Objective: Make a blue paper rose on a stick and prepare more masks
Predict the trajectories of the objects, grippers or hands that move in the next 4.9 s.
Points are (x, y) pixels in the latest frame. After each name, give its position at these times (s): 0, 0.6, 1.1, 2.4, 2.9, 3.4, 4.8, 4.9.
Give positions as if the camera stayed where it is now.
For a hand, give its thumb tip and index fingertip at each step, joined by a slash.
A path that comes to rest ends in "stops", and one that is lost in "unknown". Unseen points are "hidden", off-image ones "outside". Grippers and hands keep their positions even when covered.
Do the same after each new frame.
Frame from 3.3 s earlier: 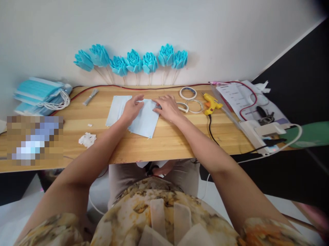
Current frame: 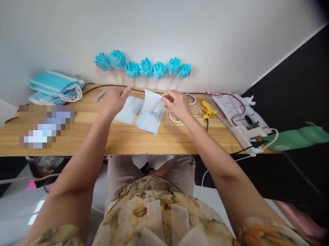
light blue face mask: (153, 105) (160, 97) (159, 101) (130, 108) hidden hidden hidden hidden
light blue face mask: hidden (150, 127) (150, 127) (150, 127) (157, 95) (162, 98) (146, 89) (133, 96)
left hand: (133, 93)/(131, 99) (158, 101)/(159, 92) (157, 104)/(158, 97) (126, 106)/(122, 107) (153, 95)/(147, 97) (157, 95)/(156, 94) (142, 88)/(136, 85) (133, 94)/(131, 90)
right hand: (164, 99)/(160, 99) (170, 97)/(168, 98) (169, 96)/(172, 105) (158, 102)/(156, 103) (159, 100)/(158, 89) (166, 97)/(168, 93) (171, 93)/(168, 95) (164, 100)/(162, 100)

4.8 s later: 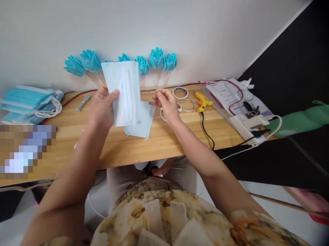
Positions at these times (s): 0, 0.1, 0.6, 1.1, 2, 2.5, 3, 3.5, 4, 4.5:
light blue face mask: (124, 92) (115, 101) (109, 114) stops
light blue face mask: (143, 123) (143, 123) (140, 119) (144, 108) (144, 105) (133, 103) (117, 96) (110, 92) (128, 98) (125, 98)
white-handled scissors: (166, 113) (166, 113) (166, 113) (166, 113) (166, 113) (166, 113) (166, 102) (152, 102) (153, 107) (152, 107)
left hand: (120, 92)/(114, 89) (114, 99)/(112, 95) (132, 106)/(131, 94) (143, 105)/(140, 105) (149, 111)/(142, 110) (143, 106)/(139, 107) (138, 101)/(135, 104) (137, 101)/(135, 104) (142, 107)/(138, 108) (140, 106)/(136, 107)
right hand: (155, 91)/(154, 94) (151, 100)/(149, 100) (152, 110)/(150, 110) (153, 94)/(153, 91) (149, 95)/(152, 103) (170, 99)/(170, 103) (166, 105)/(169, 98) (146, 109)/(147, 103) (148, 115)/(147, 109) (147, 116)/(146, 110)

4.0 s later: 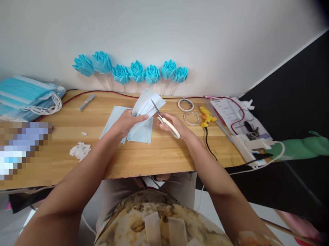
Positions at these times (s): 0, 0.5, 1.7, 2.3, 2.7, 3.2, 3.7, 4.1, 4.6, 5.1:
light blue face mask: (144, 112) (142, 112) (140, 112) (141, 113) (140, 112) (140, 112) (140, 109) (151, 116) (148, 126) (149, 125)
white-handled scissors: (164, 120) (161, 121) (161, 122) (162, 122) (163, 122) (163, 120) (169, 118) (174, 117) stops
left hand: (150, 117)/(145, 117) (148, 116)/(143, 115) (149, 118)/(143, 119) (149, 119)/(142, 120) (150, 118)/(142, 119) (146, 112)/(137, 116) (148, 109)/(144, 113) (159, 117)/(155, 115) (147, 109)/(145, 109) (144, 107)/(141, 104)
right hand: (156, 127)/(154, 119) (155, 127)/(153, 119) (161, 126)/(152, 120) (162, 127)/(152, 122) (161, 126)/(152, 122) (157, 125)/(153, 116) (169, 119)/(170, 111) (154, 115)/(157, 118) (153, 119)/(153, 121) (153, 118)/(155, 121)

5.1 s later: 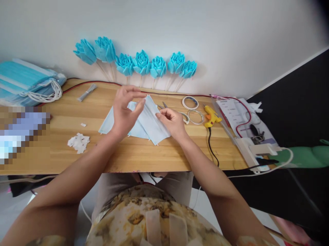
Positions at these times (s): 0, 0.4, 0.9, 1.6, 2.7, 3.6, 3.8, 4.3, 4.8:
light blue face mask: (152, 120) (156, 124) (158, 127) (150, 121) (152, 121) (153, 122) (149, 116) (139, 114) (146, 120)
thin white nose wire strip: hidden hidden hidden hidden hidden hidden hidden (120, 91) (129, 94)
left hand: (147, 101)/(145, 97) (153, 110)/(153, 110) (155, 111)/(153, 115) (142, 98)/(139, 101) (146, 103)/(143, 104) (149, 105)/(145, 106) (141, 97)/(136, 101) (120, 84)/(114, 92) (126, 86)/(123, 95)
right hand: (156, 114)/(158, 117) (156, 115)/(157, 118) (156, 115)/(157, 119) (155, 116)/(157, 121) (154, 116)/(157, 121) (154, 114)/(157, 120) (158, 110)/(163, 121) stops

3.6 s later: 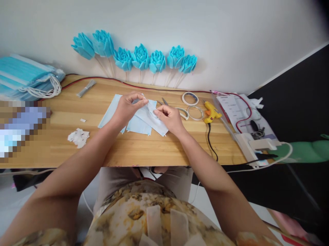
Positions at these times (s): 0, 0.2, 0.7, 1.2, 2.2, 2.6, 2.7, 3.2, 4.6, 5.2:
light blue face mask: (152, 117) (147, 111) (138, 108) (145, 115) (155, 127) (156, 127) (157, 130) stops
thin white nose wire strip: hidden hidden (119, 86) (128, 89) (144, 95) (136, 88) (146, 96) (162, 105) hidden hidden
left hand: (148, 100)/(144, 101) (140, 91)/(135, 96) (118, 79)/(113, 87) (125, 81)/(122, 90) (154, 105)/(148, 107) (145, 91)/(140, 99) (151, 98)/(146, 105) (160, 116)/(156, 116) (90, 89)/(83, 90) (84, 91)/(80, 91)
right hand: (153, 109)/(156, 115) (157, 104)/(162, 116) (154, 108)/(162, 118) (156, 107)/(162, 119) (153, 112)/(156, 117) (153, 111)/(152, 114) (157, 106)/(154, 107) (159, 104)/(159, 110) (165, 98)/(163, 101) (162, 99)/(162, 103)

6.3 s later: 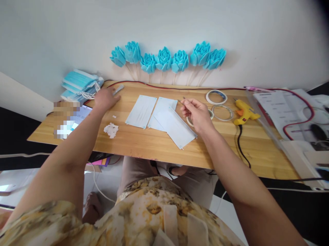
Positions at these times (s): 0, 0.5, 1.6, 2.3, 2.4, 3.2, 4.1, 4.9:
light blue face mask: (176, 128) (176, 128) (176, 128) (176, 128) (176, 128) (176, 128) (178, 112) (144, 108)
left hand: (120, 95)/(114, 89) (116, 93)/(115, 92) (111, 99)/(113, 93) (119, 87)/(120, 85) (120, 88)/(121, 87) (121, 88)/(123, 87) (162, 93)/(156, 80) (141, 106)/(142, 96)
right hand: (182, 99)/(181, 103) (182, 100)/(181, 103) (182, 99)/(182, 103) (182, 100)/(182, 103) (182, 99)/(182, 104) (182, 100)/(180, 104) (181, 103)/(179, 101) (164, 124)/(165, 119)

